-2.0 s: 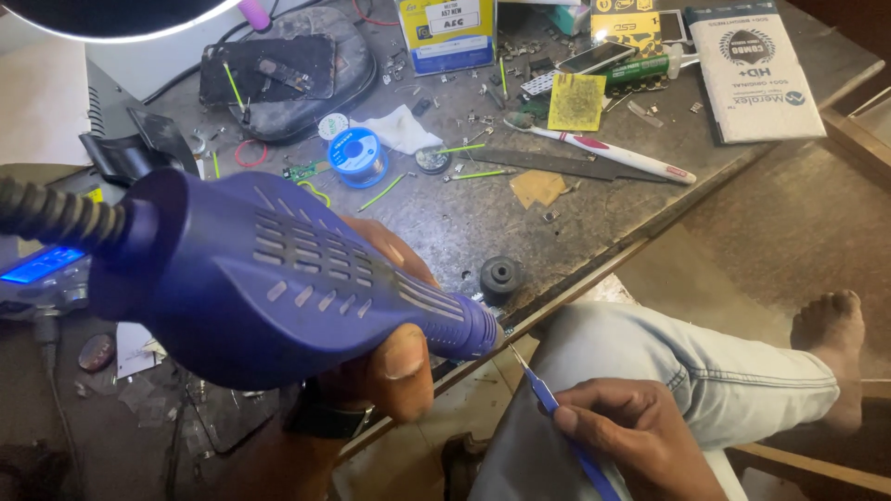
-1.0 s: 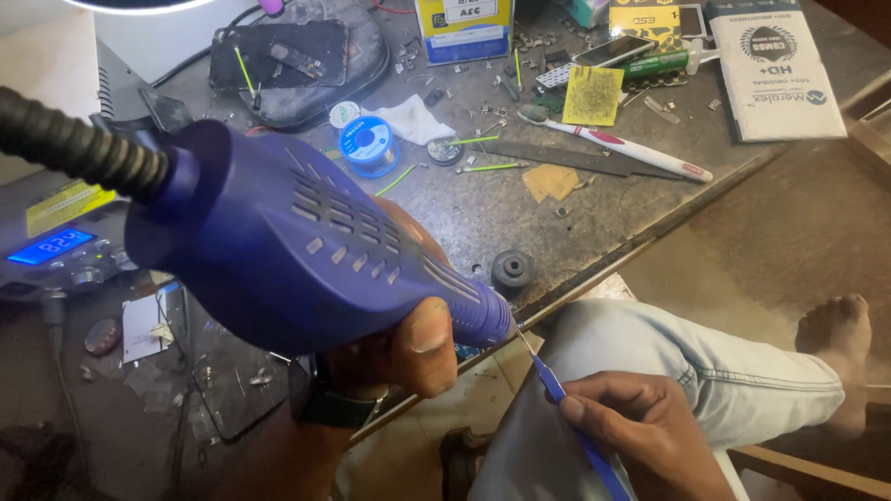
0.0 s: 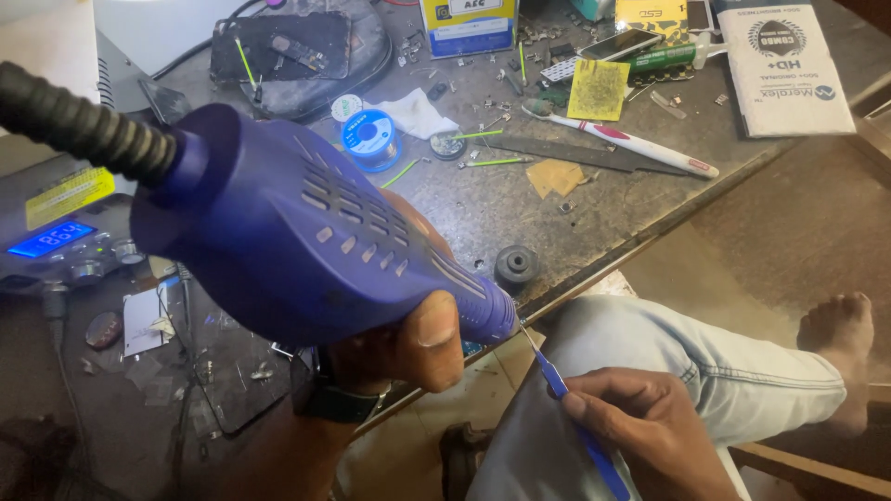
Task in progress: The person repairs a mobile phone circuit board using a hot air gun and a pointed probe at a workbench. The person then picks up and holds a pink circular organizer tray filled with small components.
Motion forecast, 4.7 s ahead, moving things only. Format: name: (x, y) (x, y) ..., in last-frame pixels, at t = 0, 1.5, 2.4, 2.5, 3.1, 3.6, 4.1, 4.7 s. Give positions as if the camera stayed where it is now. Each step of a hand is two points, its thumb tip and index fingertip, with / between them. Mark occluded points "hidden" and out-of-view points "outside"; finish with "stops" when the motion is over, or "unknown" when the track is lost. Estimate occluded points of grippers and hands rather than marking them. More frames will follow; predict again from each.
purple hot air gun: (326, 239) (315, 235) (318, 228) (318, 225) (329, 223) stops
left hand: (392, 299)/(364, 235) (391, 295)/(366, 227) (393, 291)/(367, 223) (393, 291)/(367, 222) (390, 290)/(363, 220) (386, 289)/(359, 219) (382, 289)/(356, 219) (379, 288)/(352, 218)

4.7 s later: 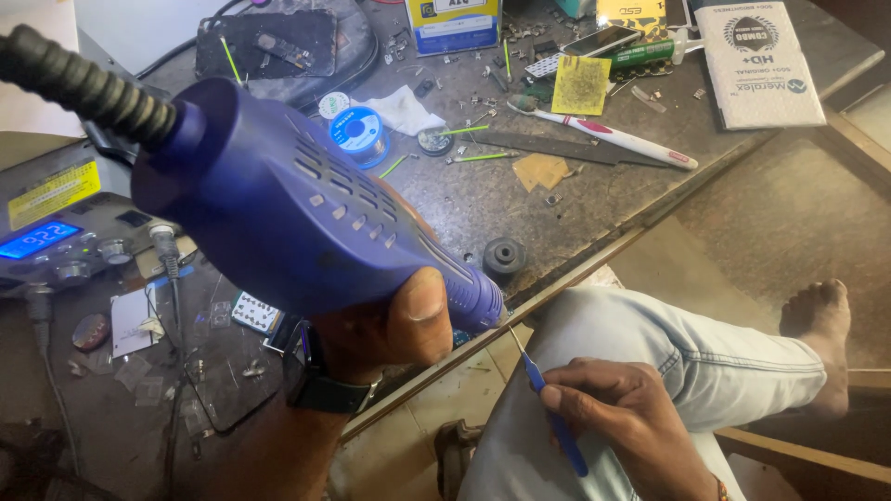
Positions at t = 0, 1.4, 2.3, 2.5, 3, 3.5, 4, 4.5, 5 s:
left hand: (369, 283)/(341, 213) (359, 281)/(332, 212) (355, 279)/(327, 208) (355, 278)/(327, 208) (352, 277)/(324, 207) (349, 275)/(321, 203) (347, 273)/(318, 201) stops

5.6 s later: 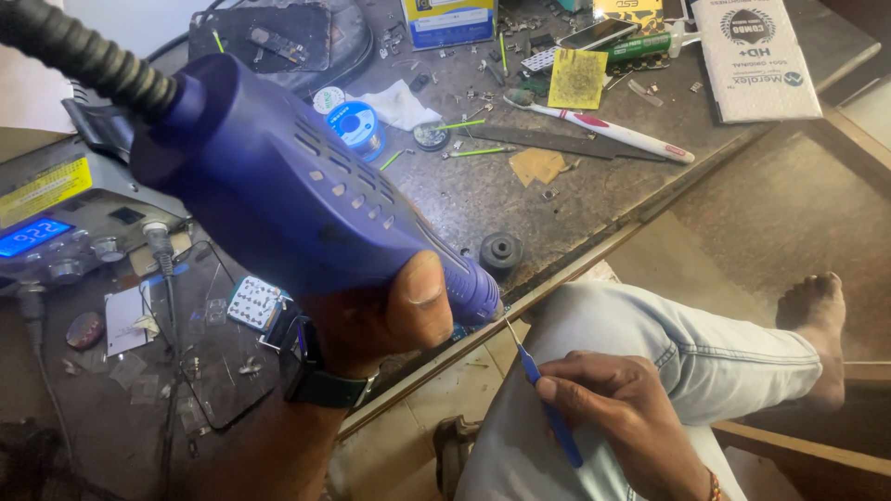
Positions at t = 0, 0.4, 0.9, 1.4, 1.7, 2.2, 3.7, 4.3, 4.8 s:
purple hot air gun: (315, 195) (309, 196) (308, 195) (307, 196) (308, 195) (309, 194) (30, 311) outside (55, 212)
blue tweezers: (543, 387) (542, 388) (541, 385) (541, 385) (541, 386) (540, 385) (598, 375) (610, 339) (602, 270)
left hand: (338, 261)/(307, 188) (340, 259)/(309, 186) (339, 255)/(308, 183) (337, 253)/(305, 180) (335, 251)/(302, 178) (333, 248)/(298, 175) outside outside outside
right hand: (548, 387)/(535, 390) (547, 386)/(533, 390) (545, 385)/(532, 390) (544, 386)/(532, 388) (545, 386)/(533, 389) (546, 385)/(530, 387) (611, 381)/(591, 381) (628, 349)/(607, 344) (613, 285)/(614, 278)

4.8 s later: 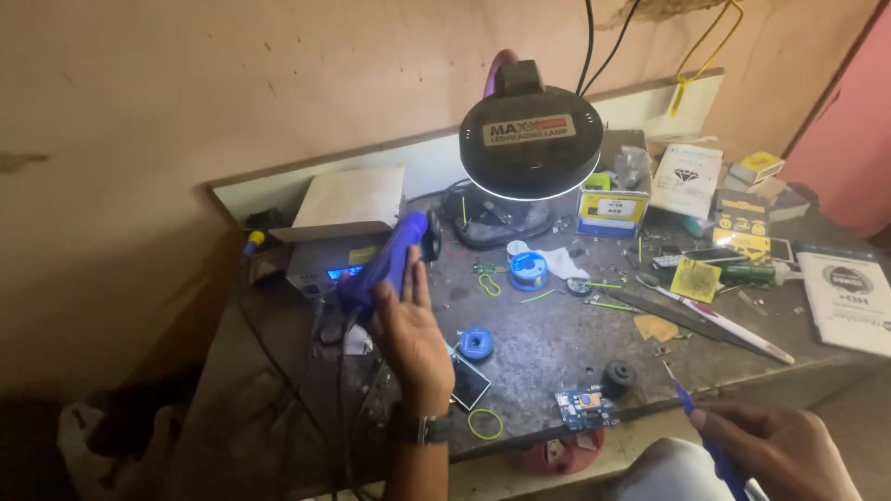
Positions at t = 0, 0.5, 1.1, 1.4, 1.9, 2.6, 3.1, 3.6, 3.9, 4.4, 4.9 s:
purple hot air gun: (387, 264) (413, 245) (428, 256) stops
blue tweezers: (696, 415) (711, 421) (644, 336) (633, 324) stops
blue phone circuit board: (586, 406) (586, 406) (586, 406) (584, 398) (586, 396) (585, 399) (586, 400) (583, 395) (584, 398) (562, 365) (559, 350)
black cylindrical weight: (617, 377) (617, 377) (617, 377) (617, 377) (633, 368) (637, 364) (641, 355) (635, 349) stops
left hand: (383, 288)/(390, 267) (428, 277)/(399, 274) (562, 415)/(545, 364) (583, 440)/(563, 369) (579, 423)/(560, 363) (575, 426)/(555, 371) (577, 425)/(548, 369) (573, 421)/(537, 365) (571, 423)/(534, 366) (558, 337)/(554, 341) (563, 336)/(558, 322)
right hand: (705, 423)/(707, 424) (712, 417)/(718, 413) (669, 353)/(664, 336) (638, 386)/(627, 338) (633, 379)/(634, 330) (630, 364)/(643, 328) (631, 357)/(647, 322) (650, 399)/(657, 372) (624, 413)/(626, 394) (608, 455)/(609, 443) (601, 475)/(606, 468)

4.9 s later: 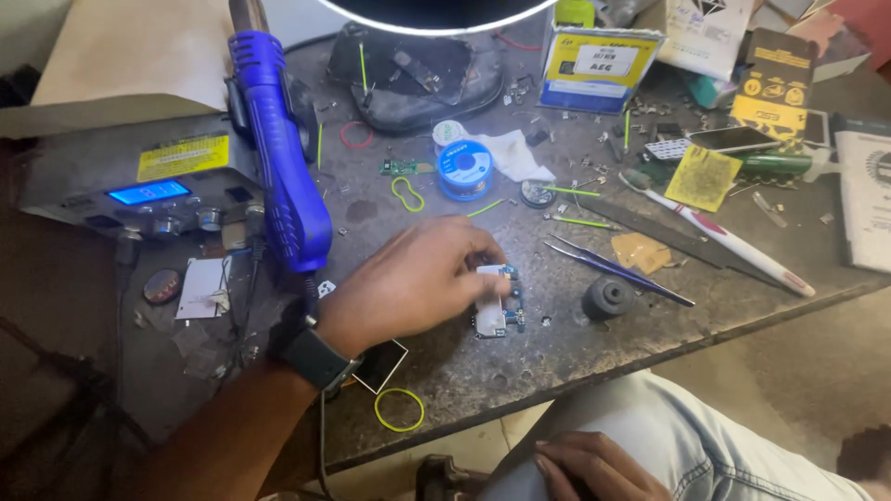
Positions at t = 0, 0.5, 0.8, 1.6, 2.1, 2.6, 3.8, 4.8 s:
blue phone circuit board: (497, 301) (499, 303) (498, 303) (492, 297) (497, 301) (497, 299) (497, 301) (492, 318)
left hand: (502, 290)/(497, 261) (486, 341)/(511, 266) (479, 334)/(512, 264) (468, 328)/(509, 257) (469, 334)/(517, 263) (468, 330)/(517, 261) (465, 333)/(524, 266) (231, 420)/(250, 351)
right hand: (541, 451)/(548, 445) (537, 447)/(546, 441) (545, 451)/(552, 446) (546, 451)/(555, 448) (545, 450)/(552, 446) (544, 450)/(552, 445) (544, 452)/(551, 447) (637, 455)/(643, 442)

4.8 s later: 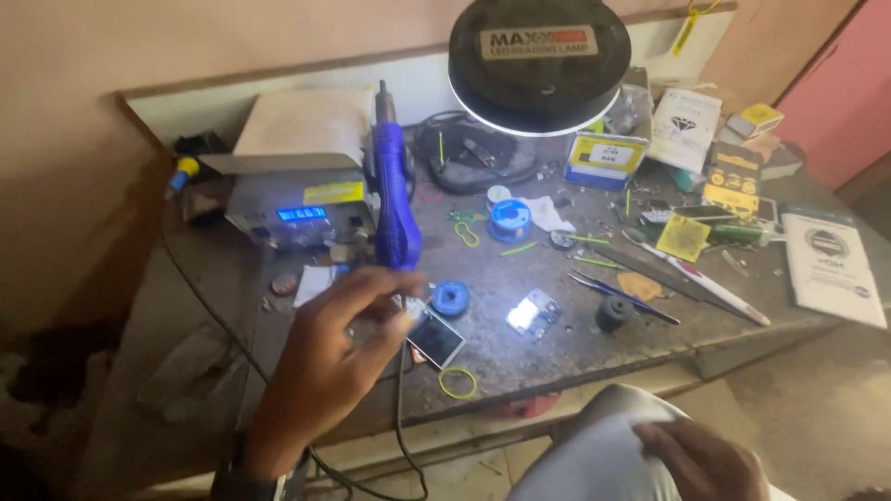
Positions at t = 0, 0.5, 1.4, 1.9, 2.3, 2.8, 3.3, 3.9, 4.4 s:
thin green stick: (589, 238) (589, 238) (589, 238) (579, 234) (604, 233) (597, 291) (566, 326) (555, 328) (552, 336)
left hand: (409, 314)/(423, 275) (444, 354)/(451, 328) (557, 244)/(551, 229) (561, 238)/(553, 220) (554, 248)/(545, 226) (250, 249)/(236, 217) (244, 218)/(220, 199) (355, 266)/(342, 251) (515, 315)/(538, 272)
right hand: (642, 430)/(647, 424) (644, 432)/(657, 388) (642, 261)/(636, 247) (587, 237)/(587, 233) (628, 234)/(626, 224) (622, 304)/(611, 291) (589, 335)/(584, 325) (578, 337)/(577, 321) (577, 336)/(575, 322)

